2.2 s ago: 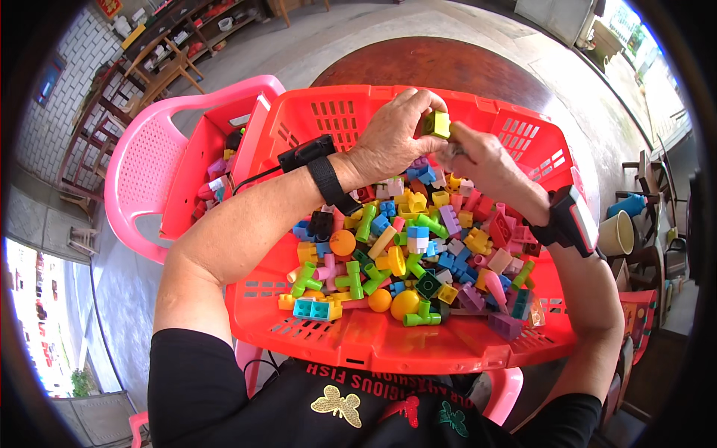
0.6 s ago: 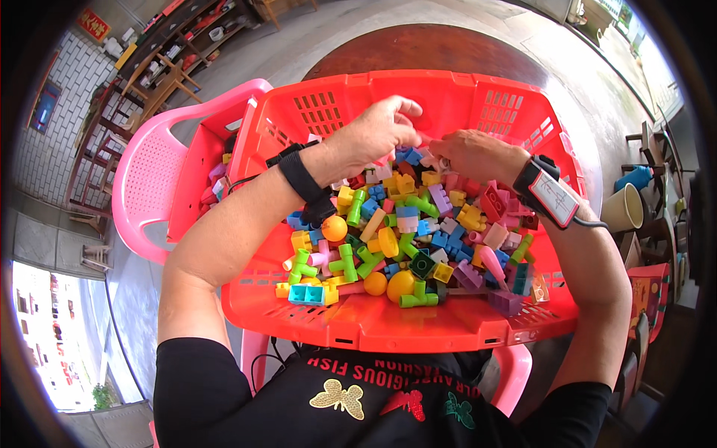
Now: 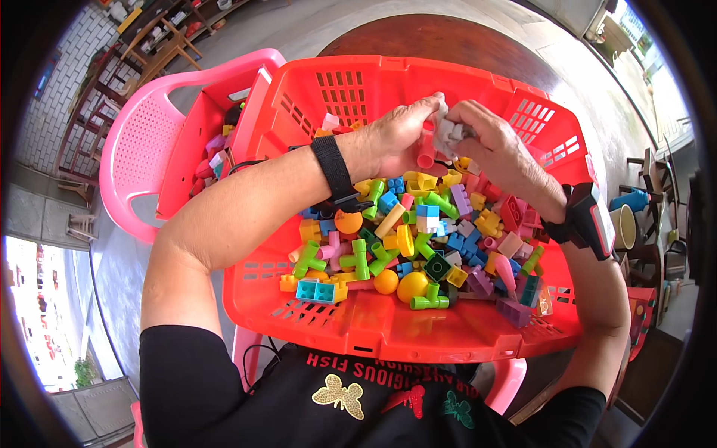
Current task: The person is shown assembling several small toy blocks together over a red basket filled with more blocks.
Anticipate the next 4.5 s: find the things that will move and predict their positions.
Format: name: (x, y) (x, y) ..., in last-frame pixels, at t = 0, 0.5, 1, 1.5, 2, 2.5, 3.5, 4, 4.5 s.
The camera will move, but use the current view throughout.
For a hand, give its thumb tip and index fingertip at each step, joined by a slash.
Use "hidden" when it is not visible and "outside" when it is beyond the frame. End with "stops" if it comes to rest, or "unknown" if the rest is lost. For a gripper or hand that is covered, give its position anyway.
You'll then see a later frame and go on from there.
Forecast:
grey-white wiping cloth: (447, 131) (455, 118) (451, 139) (446, 145) (444, 141) (455, 118) (470, 108) (461, 104) (460, 119)
coral-pink tube piece: (427, 146) (427, 146) (426, 146) hidden hidden hidden (471, 137) (428, 130) (437, 124)
left hand: (437, 98)/(454, 123) (448, 99)/(455, 140) (450, 132)/(460, 124) (443, 169)/(458, 119) (442, 164)/(462, 109) (453, 149)/(448, 144) (458, 132)/(469, 119) (452, 101)/(452, 107) (455, 108)/(456, 130)
right hand: (456, 142)/(450, 122) (460, 133)/(461, 119) (456, 137)/(455, 122) (449, 149)/(450, 133) (455, 149)/(448, 132) (464, 128)/(461, 115) (471, 113)/(457, 118) (458, 117)/(456, 107) (449, 135)/(455, 112)

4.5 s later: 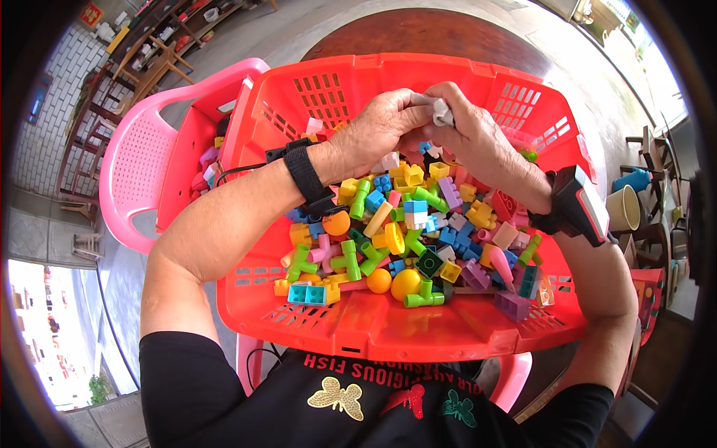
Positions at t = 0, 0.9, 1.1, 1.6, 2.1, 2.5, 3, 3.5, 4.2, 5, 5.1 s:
grey-white wiping cloth: (440, 111) (452, 114) (447, 121) (454, 97) (444, 122) (446, 123) (447, 126) (447, 126) (440, 124) stops
coral-pink tube piece: (415, 118) (431, 104) (422, 115) (425, 119) (429, 123) (426, 111) (415, 109) (428, 114) (388, 135) hidden hidden
left hand: (433, 100)/(438, 122) (436, 108)/(428, 98) (426, 129)/(424, 110) (431, 101)/(427, 103) (429, 108)/(425, 101) (435, 123)/(437, 108) (440, 118)/(424, 113) (441, 126)/(434, 115) (407, 109)/(413, 108) (390, 176)/(396, 155) (397, 163)/(398, 145)
right hand: (430, 129)/(434, 104) (446, 89)/(441, 107) (430, 110)/(431, 124) (435, 106)/(434, 104) (427, 138)/(434, 116) (426, 141)/(424, 136) (423, 141)/(429, 133) (424, 149)/(428, 143) (432, 142)/(433, 124) (433, 143)/(430, 118) (435, 138)/(431, 117)

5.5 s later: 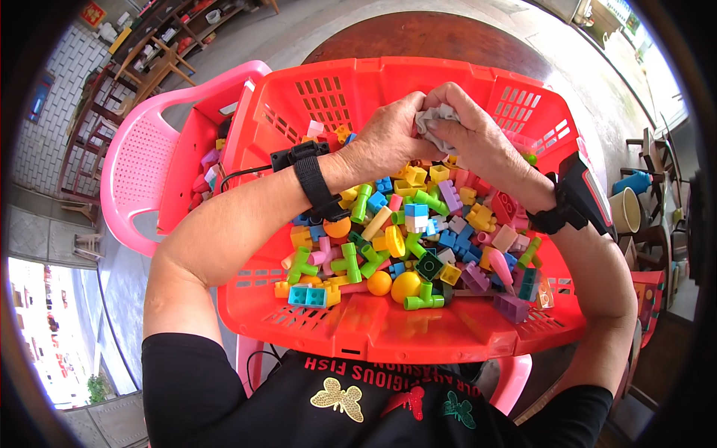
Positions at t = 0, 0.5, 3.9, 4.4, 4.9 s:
grey-white wiping cloth: (436, 123) (436, 113) (445, 128) (447, 132) (447, 134)
left hand: (442, 150)/(437, 118) (446, 142)/(442, 105) (448, 115)/(443, 90) (449, 128)/(440, 99) (452, 127)/(438, 104)
right hand: (432, 127)/(428, 109) (430, 116)/(432, 107) (442, 98)/(429, 108) (438, 104)/(441, 116) (438, 103)/(437, 117)

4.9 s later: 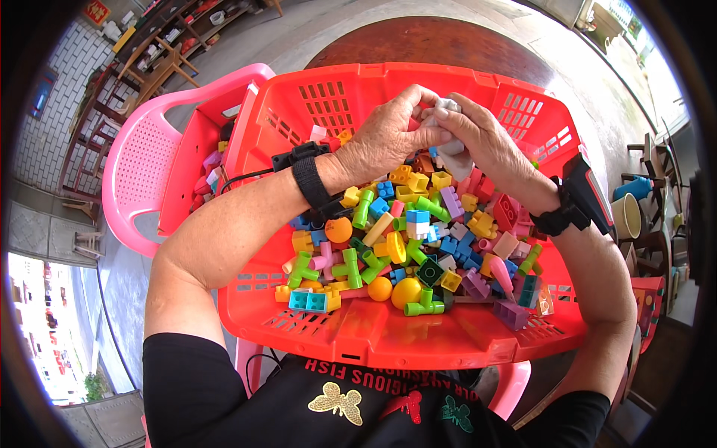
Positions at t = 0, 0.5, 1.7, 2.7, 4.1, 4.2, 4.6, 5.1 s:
grey-white wiping cloth: (450, 140) (449, 148) (445, 150) (433, 132) (449, 163) (448, 162) (450, 165) (465, 163)
small white block: (428, 116) hidden (423, 129) (422, 112) (249, 87) (234, 107) hidden hidden
left hand: (455, 134)/(441, 110) (451, 149)/(441, 116) (442, 145)/(435, 112) (439, 132)/(427, 99) (250, 91)/(243, 79) (238, 109)/(232, 98) (227, 142)/(226, 138) (393, 140)/(414, 118)
right hand: (442, 109)/(440, 123) (432, 124)/(434, 130) (433, 127)/(433, 129) (441, 114)/(446, 114) (452, 153)/(446, 145) (451, 152)/(445, 145) (450, 154)/(445, 147) (457, 145)/(454, 138)

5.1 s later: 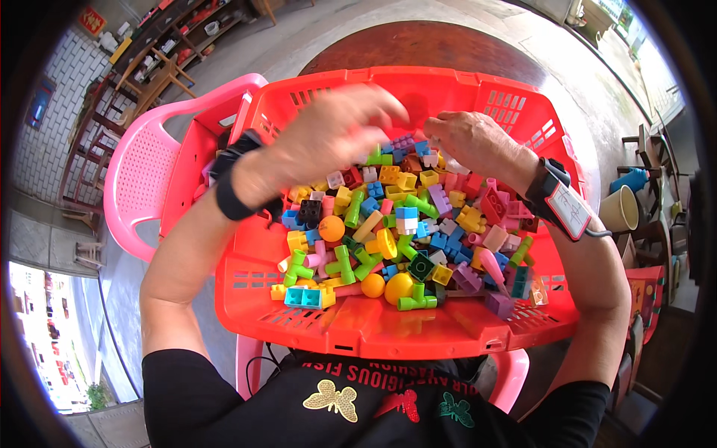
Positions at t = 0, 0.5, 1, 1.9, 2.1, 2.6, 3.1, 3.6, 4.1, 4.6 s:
grey-white wiping cloth: (448, 159) (451, 162) (424, 121) (437, 107) (433, 111) (435, 118) (439, 126) (426, 141) (443, 124) (433, 131)
dark green square block: (419, 267) (427, 209) (432, 148) (415, 123) (410, 120) (416, 131) (418, 134) (416, 129) (415, 124) (412, 131)
left hand: (373, 141)/(393, 118) (407, 262)/(425, 252) (434, 160)/(434, 155) (427, 138)/(426, 118) (430, 133)/(425, 119) (428, 148)/(429, 110) (427, 153)/(429, 102) (429, 154)/(429, 124) (436, 134)/(434, 112) (431, 148)/(429, 107)
right hand: (439, 142)/(436, 136) (440, 141)/(436, 135) (428, 124)/(420, 114) (431, 119)/(427, 105) (430, 121)/(425, 108) (429, 121)/(420, 112) (430, 117)/(423, 105) (424, 133)/(414, 122) (426, 118)/(418, 106) (427, 114)/(420, 107)

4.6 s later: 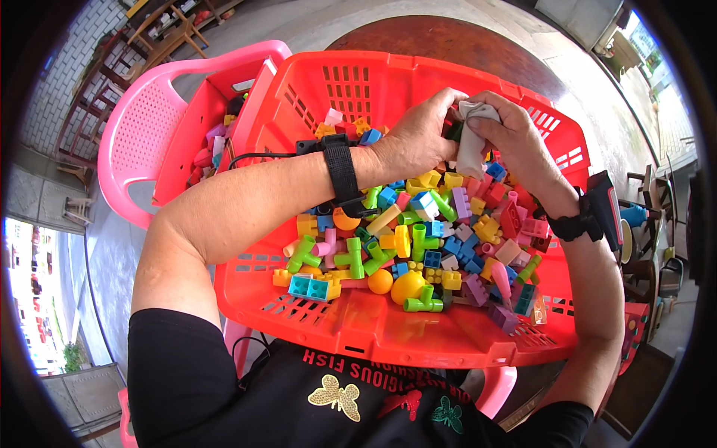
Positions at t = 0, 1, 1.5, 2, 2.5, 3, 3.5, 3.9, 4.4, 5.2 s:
grey-white wiping cloth: (473, 137) (471, 140) (480, 135) (481, 135) (479, 137) (480, 135) (474, 141) (479, 144) (465, 149) (467, 146)
dark green square block: (454, 132) (453, 136) (464, 143) (464, 145) (459, 144) (459, 142) (452, 132) (460, 147) (457, 146) (451, 145)
left hand: (469, 153)/(473, 111) (470, 158)/(470, 106) (473, 163)/(472, 110) (466, 164)/(474, 120) (467, 163)/(474, 111) (471, 161)/(477, 107) (478, 161)/(481, 109) (472, 170)/(478, 100) (466, 157)/(474, 101) (470, 173)/(469, 119)
right hand: (471, 119)/(464, 110) (466, 123)/(462, 113) (466, 138)/(466, 114) (469, 128)/(467, 111) (467, 124)/(466, 112) (465, 135)/(468, 109) (462, 132)/(457, 105) (462, 143)/(461, 113) (454, 141)/(459, 126) (458, 134)/(457, 119)

